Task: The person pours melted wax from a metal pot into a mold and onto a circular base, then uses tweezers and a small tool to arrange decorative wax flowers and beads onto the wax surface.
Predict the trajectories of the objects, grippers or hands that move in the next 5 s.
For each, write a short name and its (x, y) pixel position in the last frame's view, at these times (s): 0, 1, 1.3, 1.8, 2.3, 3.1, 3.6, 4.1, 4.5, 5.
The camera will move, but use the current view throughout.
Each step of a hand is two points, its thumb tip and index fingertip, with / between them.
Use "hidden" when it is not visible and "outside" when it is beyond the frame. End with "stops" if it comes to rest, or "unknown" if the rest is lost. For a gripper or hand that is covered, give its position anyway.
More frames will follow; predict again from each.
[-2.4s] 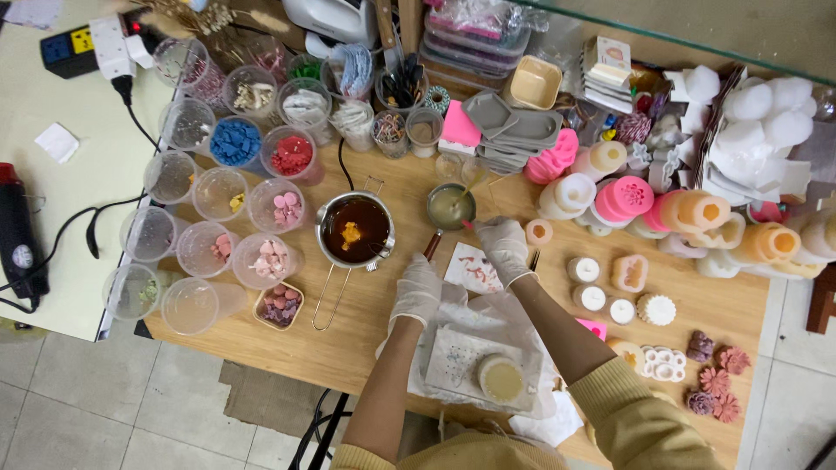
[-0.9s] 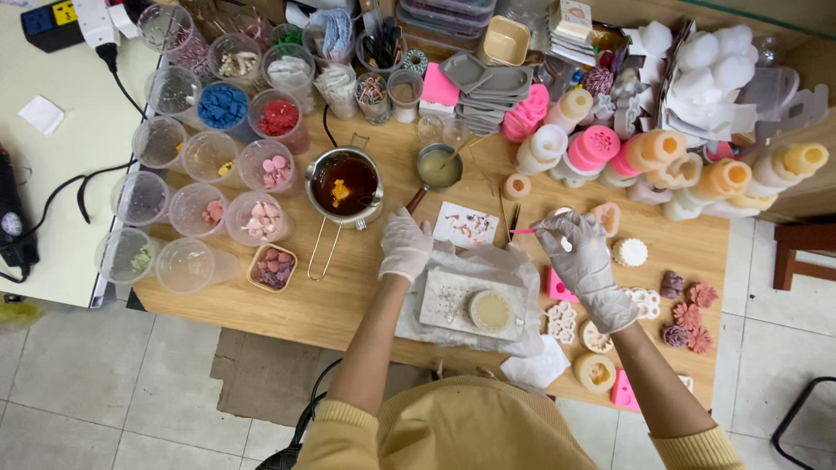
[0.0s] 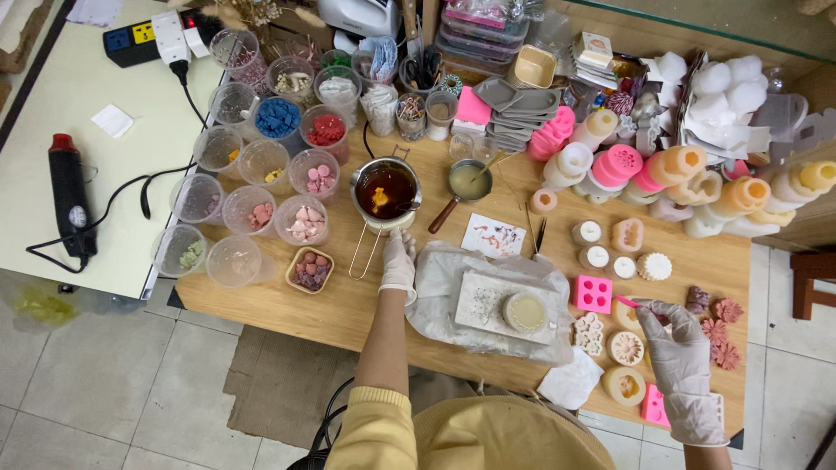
small pink spatula tool: (632, 304) (538, 282) (538, 293) (533, 298) (536, 298) (540, 299) (582, 262) (502, 194) (499, 200) (522, 220)
left hand: (395, 223)/(405, 225) (431, 332)/(437, 327) (462, 331)/(467, 319) (464, 331)/(467, 319) (464, 334)/(467, 321) (463, 337)/(465, 325) (456, 337)/(458, 326) (447, 341)/(450, 330) (448, 342)/(450, 332) (458, 330)/(457, 320)
right hand: (640, 314)/(643, 310) (553, 290)/(545, 281) (550, 298)/(547, 290) (552, 305)/(543, 296) (553, 309)/(546, 303) (550, 302)/(546, 296) (579, 252)/(590, 277) (507, 195)/(510, 200) (504, 197)/(513, 207) (530, 222)/(531, 221)

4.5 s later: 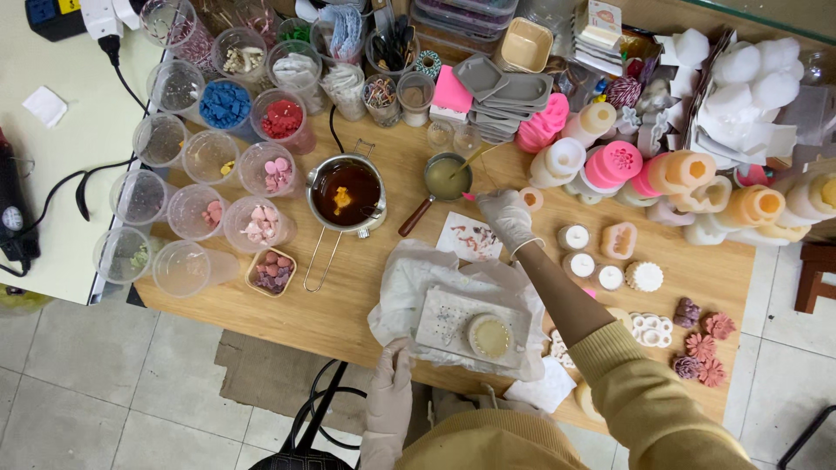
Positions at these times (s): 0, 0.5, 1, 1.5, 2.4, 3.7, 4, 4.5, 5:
small pink spatula tool: (473, 198) (491, 227) hidden hidden hidden (537, 294) (485, 217) (476, 222) (453, 208)
left hand: (406, 359)/(410, 346) (414, 350)/(414, 338) (424, 361)/(423, 346) (422, 370)/(423, 354) (424, 372)/(424, 355) (411, 299)/(408, 286) (426, 234)/(404, 210) (431, 231)/(425, 235) (435, 229)/(431, 232)
right hand: (477, 196)/(488, 205) (499, 230)/(501, 227) (508, 326)/(493, 323) (491, 336)/(502, 326) (507, 330)/(500, 326) (545, 296)/(548, 312) (490, 215)/(487, 218) (477, 217)/(485, 228) (466, 215)/(463, 205)

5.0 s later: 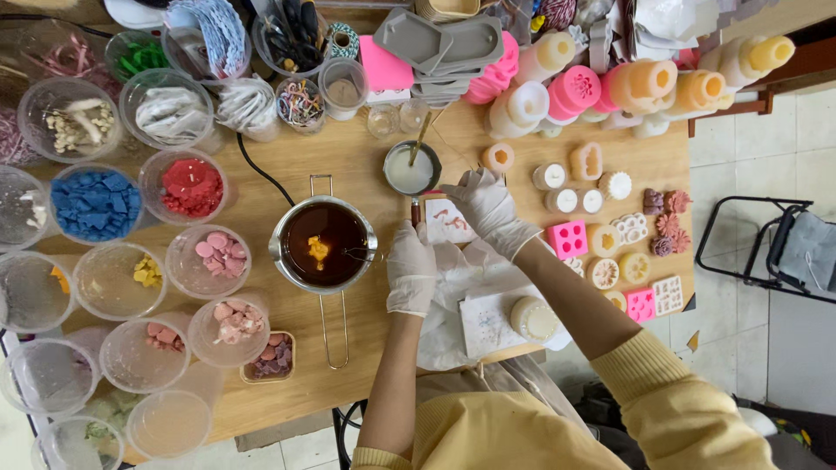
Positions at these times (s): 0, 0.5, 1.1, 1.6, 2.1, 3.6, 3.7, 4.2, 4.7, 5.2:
small pink spatula tool: (435, 195) (532, 287) (526, 305) (538, 284) (529, 293) (542, 303) (544, 303) (540, 297) (541, 296) (472, 186)
left hand: (424, 225)/(416, 227) (427, 239)/(409, 231) (429, 254)/(401, 238) (428, 266)/(397, 245) (489, 314)/(456, 280) (527, 355)/(495, 311) (527, 356)/(495, 311) (525, 354)/(495, 309) (515, 359)/(478, 314) (446, 251)/(415, 232)
right hand: (452, 198)/(446, 188) (549, 290)/(536, 282) (537, 305)/(528, 300) (552, 283)/(543, 276) (544, 291)/(540, 284) (556, 301)/(546, 296) (557, 301)/(547, 295) (556, 295)/(549, 288) (553, 293)/(547, 287) (491, 195)/(486, 186)

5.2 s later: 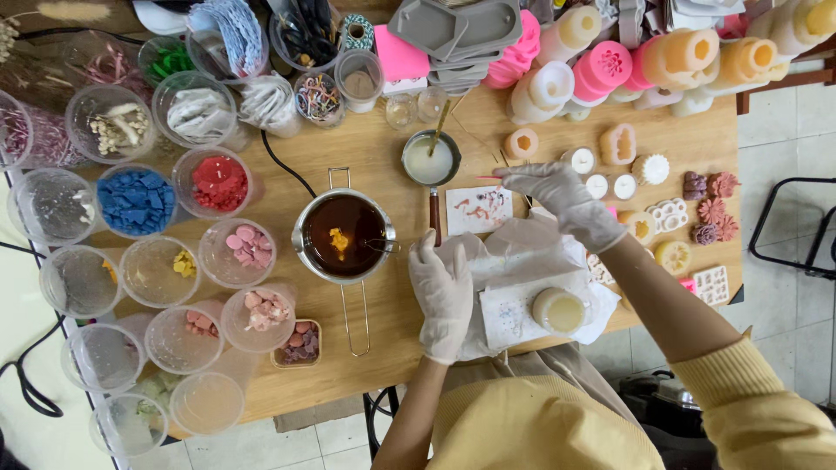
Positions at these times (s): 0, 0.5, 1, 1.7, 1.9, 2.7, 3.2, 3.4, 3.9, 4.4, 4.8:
small pink spatula tool: (491, 178) (467, 169) (502, 174) (525, 296) (531, 291) (539, 294) (544, 301) (531, 290) (540, 285) (538, 291) (481, 155)
left hand: (464, 247)/(432, 227) (448, 217)/(436, 213) (441, 217)/(425, 213) (454, 304)/(425, 298) (461, 323)/(431, 318) (468, 323)/(439, 316) (469, 323)/(439, 315) (470, 320)/(438, 312) (473, 318)/(443, 308) (470, 296)/(444, 283) (448, 220)/(415, 212)
right hand: (511, 187)/(506, 178) (477, 176)/(477, 167) (507, 183)/(506, 172) (536, 283)/(526, 282) (532, 276)/(526, 270) (538, 281)/(534, 276) (544, 291)/(537, 286) (528, 275)/(521, 266) (536, 275)/(528, 267) (537, 280)/(526, 270) (483, 167)/(475, 158)

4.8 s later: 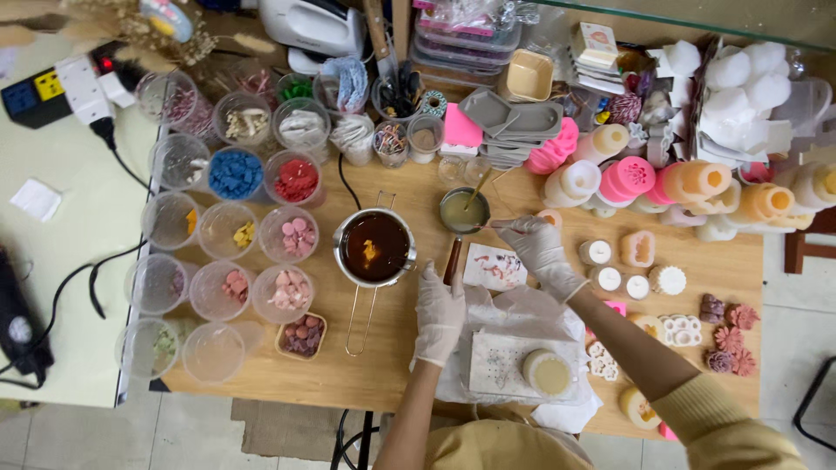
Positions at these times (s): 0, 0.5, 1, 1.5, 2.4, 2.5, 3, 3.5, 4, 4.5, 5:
small pink spatula tool: (498, 227) (481, 232) (494, 217) (546, 271) (577, 357) (578, 357) (596, 372) stops
small metal pot with wooden handle: (464, 210) (462, 203) (460, 206) (468, 226) stops
left hand: (457, 273)/(432, 260) (459, 263)/(450, 262) (458, 264)/(446, 261) (462, 270)/(444, 263) (473, 396)/(459, 380) (478, 402)/(462, 385) (492, 410)/(480, 385) (471, 400)/(477, 364) (454, 386)/(464, 360) (447, 379)/(454, 354) (444, 375)/(449, 349)
right hand: (497, 237)/(492, 228) (490, 261)/(488, 237) (498, 223)/(500, 218) (554, 278)/(556, 279) (579, 363)/(583, 355) (580, 365)/(587, 355) (616, 380)/(635, 348) (526, 427)/(557, 363) (525, 400)/(536, 358) stops

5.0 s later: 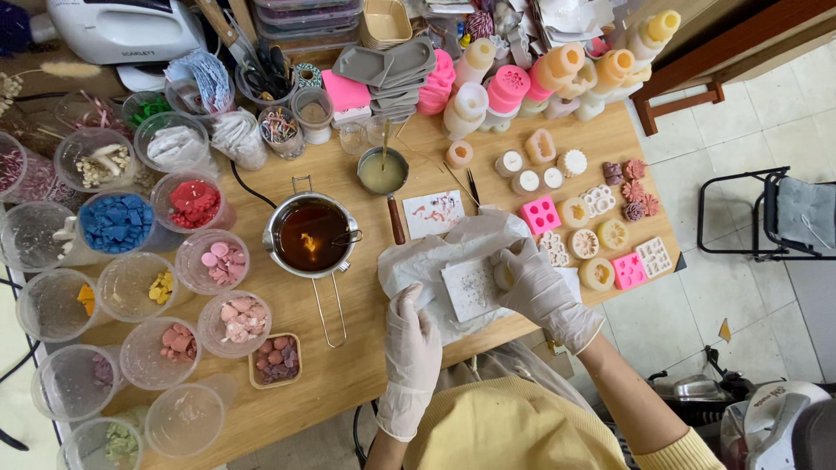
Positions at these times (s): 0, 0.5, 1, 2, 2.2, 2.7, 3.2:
round wax-filled mold: (506, 274) (505, 272) (516, 250) (589, 177) (595, 165) (588, 155) (568, 158)
left hand: (423, 312)/(417, 284) (421, 308)/(413, 281) (422, 299)/(411, 268) (502, 287)/(488, 249) (509, 296)/(492, 258) (531, 305)/(509, 271) (545, 306)/(529, 275)
right hand: (502, 298)/(497, 259) (505, 294)/(499, 256) (525, 272)/(513, 233) (604, 195)/(599, 155) (610, 181)/(606, 144) (604, 167)/(596, 135) (582, 164)/(576, 137)

